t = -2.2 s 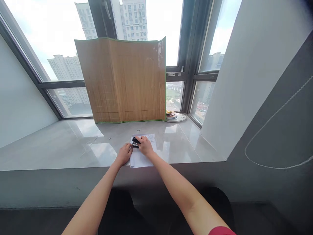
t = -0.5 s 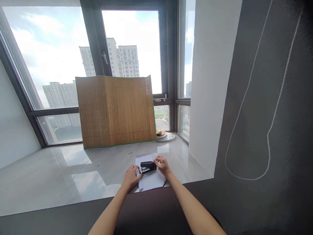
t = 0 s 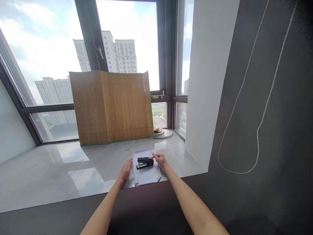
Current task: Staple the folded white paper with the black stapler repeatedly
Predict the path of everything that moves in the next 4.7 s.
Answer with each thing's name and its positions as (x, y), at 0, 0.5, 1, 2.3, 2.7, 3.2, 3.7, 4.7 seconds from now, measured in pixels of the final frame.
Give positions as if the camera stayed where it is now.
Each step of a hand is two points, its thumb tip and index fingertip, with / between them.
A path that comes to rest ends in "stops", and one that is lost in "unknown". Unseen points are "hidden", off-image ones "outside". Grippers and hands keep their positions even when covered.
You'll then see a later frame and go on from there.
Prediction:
black stapler with orange button: (145, 163) (145, 163) (145, 162) (127, 166) (145, 163) (142, 162) (147, 162) (147, 162)
strip of metal staples: hidden hidden hidden hidden (116, 170) (126, 162) (143, 154) (164, 144)
left hand: (130, 161)/(133, 160) (119, 160)/(126, 159) (122, 159)/(127, 160) (113, 167)/(117, 162) (115, 165)/(114, 168) (128, 159)/(129, 156) (143, 146)/(146, 143) (129, 150)/(130, 149)
right hand: (153, 153)/(154, 161) (154, 154)/(158, 160) (151, 157)/(157, 163) (132, 167)/(129, 165) (146, 166)/(146, 162) (138, 161)/(137, 157) (140, 151)/(140, 148) (161, 143)/(162, 141)

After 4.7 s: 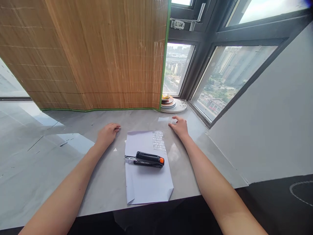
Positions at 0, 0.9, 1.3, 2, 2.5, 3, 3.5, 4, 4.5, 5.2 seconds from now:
black stapler with orange button: (148, 160) (143, 152) (143, 143) (145, 140) (144, 140) (153, 137) (144, 144) (164, 128) (163, 132) (155, 136)
folded white paper: (148, 168) (148, 168) (148, 168) (148, 168) (148, 168) (148, 168) (148, 168) (148, 168) (136, 151) (131, 155)
strip of metal staples: hidden (126, 126) (130, 131) (132, 141) hidden hidden hidden hidden hidden hidden
left hand: (119, 128)/(120, 127) (126, 128)/(128, 125) (132, 133)/(132, 127) (138, 142)/(138, 142) (137, 143)/(138, 142) (135, 143)/(136, 141) (138, 144)/(136, 140) (135, 143)/(135, 139) (141, 150)/(142, 140) (148, 161)/(153, 144)
right hand: (169, 121)/(171, 119) (145, 153)/(138, 148) (144, 143)/(138, 137) (145, 141)/(140, 136) (145, 141)/(141, 136) (150, 138)/(147, 132) (140, 146)/(137, 140) (160, 128)/(158, 123) (159, 133)/(156, 129) (150, 137)/(147, 132)

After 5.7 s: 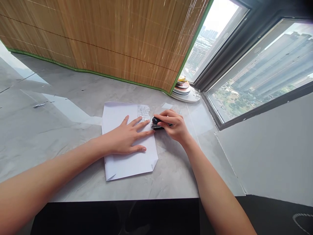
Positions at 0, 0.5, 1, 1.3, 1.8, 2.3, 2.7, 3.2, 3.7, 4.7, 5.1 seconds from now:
black stapler with orange button: (158, 123) (158, 123) (157, 125) (155, 124) (170, 117) (125, 125) (170, 137) (136, 135) stops
folded white paper: (129, 141) (129, 141) (129, 141) (129, 141) (129, 141) (129, 141) (167, 147) (174, 147) (146, 140) (123, 144) (138, 146)
left hand: (146, 149)/(155, 133) (147, 149)/(155, 132) (147, 149)/(154, 133) (146, 148)/(154, 133) (147, 144)/(153, 126) (105, 85)/(97, 106) (110, 88)/(100, 105) (97, 80)/(88, 101) (65, 69)/(68, 95) (82, 79)/(75, 99) (132, 120)/(131, 121)
right hand: (159, 120)/(152, 118) (157, 121)/(150, 119) (155, 123)/(148, 121) (154, 123)/(147, 125) (170, 120)/(167, 111) (129, 130)/(130, 129) (167, 141)/(172, 142) (176, 117)/(180, 111) (144, 109)/(151, 102) (123, 122)/(117, 112) (135, 119)/(128, 114)

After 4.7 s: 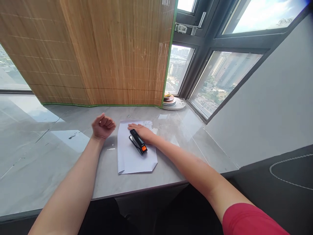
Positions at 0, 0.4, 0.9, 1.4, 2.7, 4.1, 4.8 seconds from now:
black stapler with orange button: (138, 142) (138, 142) (138, 142) (138, 142) (137, 141) (146, 133) (146, 133)
folded white paper: (137, 148) (147, 143) stops
left hand: (105, 113)/(100, 126) (138, 132)/(137, 134) (136, 133)/(136, 134) (136, 133)/(136, 133) (132, 133)/(130, 134) (133, 124)/(133, 127) (124, 112)/(136, 122)
right hand: (132, 136)/(126, 130) (140, 131)/(134, 129) (162, 121)/(160, 122) (158, 122)/(157, 123) (135, 150)/(132, 135) (156, 127)/(155, 129) (157, 130)/(161, 133)

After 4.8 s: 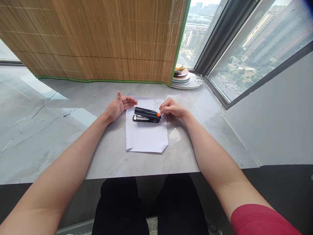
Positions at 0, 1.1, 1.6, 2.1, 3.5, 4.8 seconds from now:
black stapler with orange button: (147, 116) (141, 106) (142, 104) (145, 116) (147, 120) (151, 107)
strip of metal staples: hidden hidden (128, 102) (130, 98) (178, 97) (179, 98)
left hand: (119, 87)/(135, 101) (120, 90)/(136, 104) (126, 95)/(136, 101) (129, 100)/(133, 95) (126, 100)/(129, 97) (125, 97)/(129, 95)
right hand: (161, 112)/(165, 116) (145, 110)/(136, 107) (145, 109)/(138, 105) (145, 121)/(145, 117) (175, 95)/(174, 98) (149, 109)/(146, 102)

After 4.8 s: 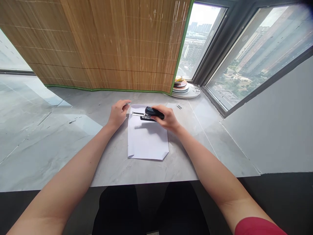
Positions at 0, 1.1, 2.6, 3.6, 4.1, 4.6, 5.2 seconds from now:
black stapler with orange button: (153, 114) (149, 115) (148, 118) (167, 110) (171, 117) (166, 120) (166, 120)
folded white paper: (148, 133) (148, 133) (148, 133) (141, 131) (143, 134) stops
left hand: (129, 105)/(133, 104) (142, 113)/(141, 114) (145, 120)/(144, 109) (146, 126)/(152, 119) (150, 132)/(160, 127) (151, 135)/(160, 129) (151, 134)/(161, 129)
right hand: (151, 117)/(149, 110) (151, 117)/(148, 112) (148, 118)/(144, 113) (165, 110)/(163, 105) (169, 118)/(165, 114) (165, 120)/(157, 113) (166, 119)/(156, 115)

